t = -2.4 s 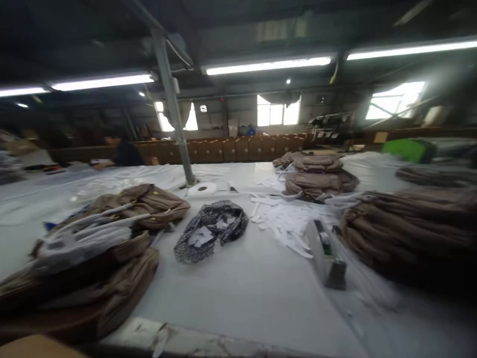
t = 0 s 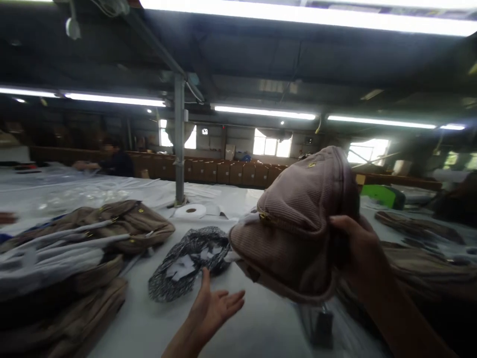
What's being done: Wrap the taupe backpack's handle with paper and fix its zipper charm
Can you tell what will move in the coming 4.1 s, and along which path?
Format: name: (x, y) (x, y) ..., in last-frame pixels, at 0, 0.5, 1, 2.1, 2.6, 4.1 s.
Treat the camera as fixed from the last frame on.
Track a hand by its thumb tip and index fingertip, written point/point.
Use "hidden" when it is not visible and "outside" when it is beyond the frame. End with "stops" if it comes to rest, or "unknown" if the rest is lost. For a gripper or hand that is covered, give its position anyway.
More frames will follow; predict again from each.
taupe backpack with paper-wrapped handles and charm: (302, 227) outside outside outside outside outside
left hand: (214, 266)/(232, 284) (193, 282)/(192, 285) (203, 285)/(209, 280) (221, 294)/(224, 292) outside/(209, 352) (224, 288)/(212, 285)

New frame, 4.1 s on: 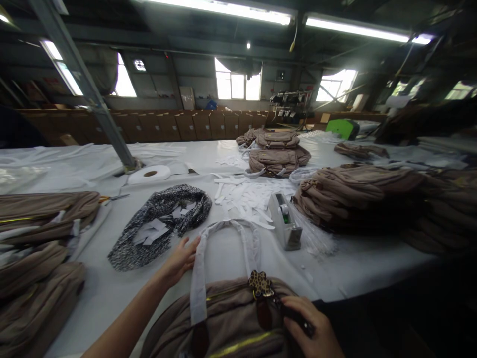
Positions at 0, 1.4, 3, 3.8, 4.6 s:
taupe backpack with paper-wrapped handles and charm: (227, 326) (233, 341) (242, 316) (219, 352) outside
left hand: (202, 238)/(191, 237) (246, 219)/(250, 216) unknown
right hand: (288, 319)/(282, 308) (251, 214)/(249, 216) (267, 224)/(266, 225) (280, 217)/(281, 216) (255, 215)/(258, 214)

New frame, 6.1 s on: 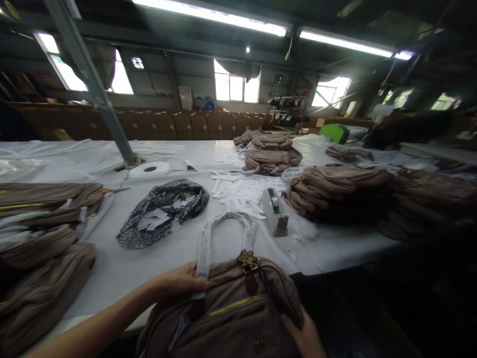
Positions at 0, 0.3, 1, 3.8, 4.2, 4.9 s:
taupe backpack with paper-wrapped handles and charm: (222, 311) (223, 308) (215, 303) (208, 299) (208, 312) (207, 312)
left hand: (210, 288)/(218, 272) (210, 285)/(216, 272) (199, 265)/(194, 246) (232, 290)/(236, 284) (218, 281)/(218, 283) (237, 299)/(235, 308)
right hand: (286, 312)/(283, 299) (290, 286)/(288, 275) (249, 299)/(239, 278) unknown

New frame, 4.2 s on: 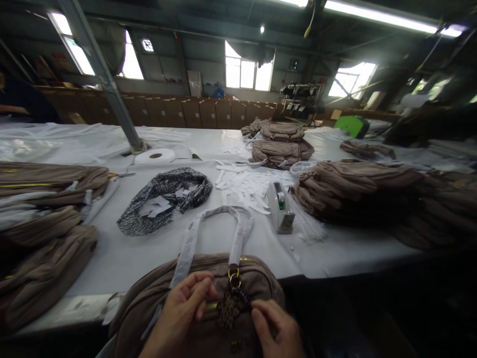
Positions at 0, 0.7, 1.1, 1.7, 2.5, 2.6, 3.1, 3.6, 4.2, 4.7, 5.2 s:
taupe backpack with paper-wrapped handles and charm: (201, 310) (201, 309) (201, 304) (199, 302) (200, 300) stops
left hand: (214, 280)/(214, 280) (233, 299)/(231, 306) (241, 299)/(238, 311) (230, 299)/(229, 307) (228, 300)/(229, 306) (228, 300)/(231, 306) (229, 301)/(230, 309) (237, 292)/(231, 304) (241, 291)/(234, 302) (232, 280)/(232, 292) (235, 284)/(237, 285)
right hand: (253, 314)/(247, 316) (242, 298)/(237, 302) (243, 292)/(239, 293) (237, 307)/(238, 295) (239, 310)/(237, 299) (239, 311)/(237, 300) (240, 310)/(236, 298) (240, 294)/(239, 297) (241, 287)/(240, 296) (255, 274)/(251, 278) (248, 272)/(245, 274)

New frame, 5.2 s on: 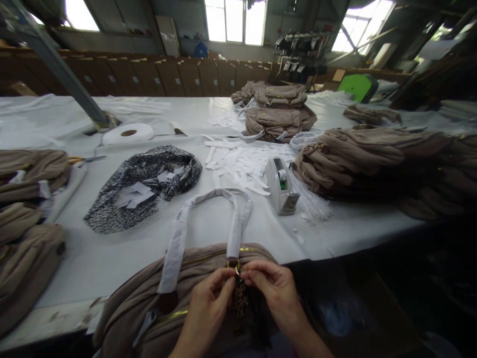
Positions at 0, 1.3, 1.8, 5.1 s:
taupe backpack with paper-wrapped handles and charm: (195, 301) (196, 300) (194, 302) (179, 311)
left hand: (235, 279)/(238, 278) (236, 276)/(239, 273) (224, 272)/(228, 279) (212, 259)/(211, 269)
right hand: (249, 269)/(246, 269) (249, 268)/(242, 275) (237, 275)/(231, 280) (231, 269)/(237, 274)

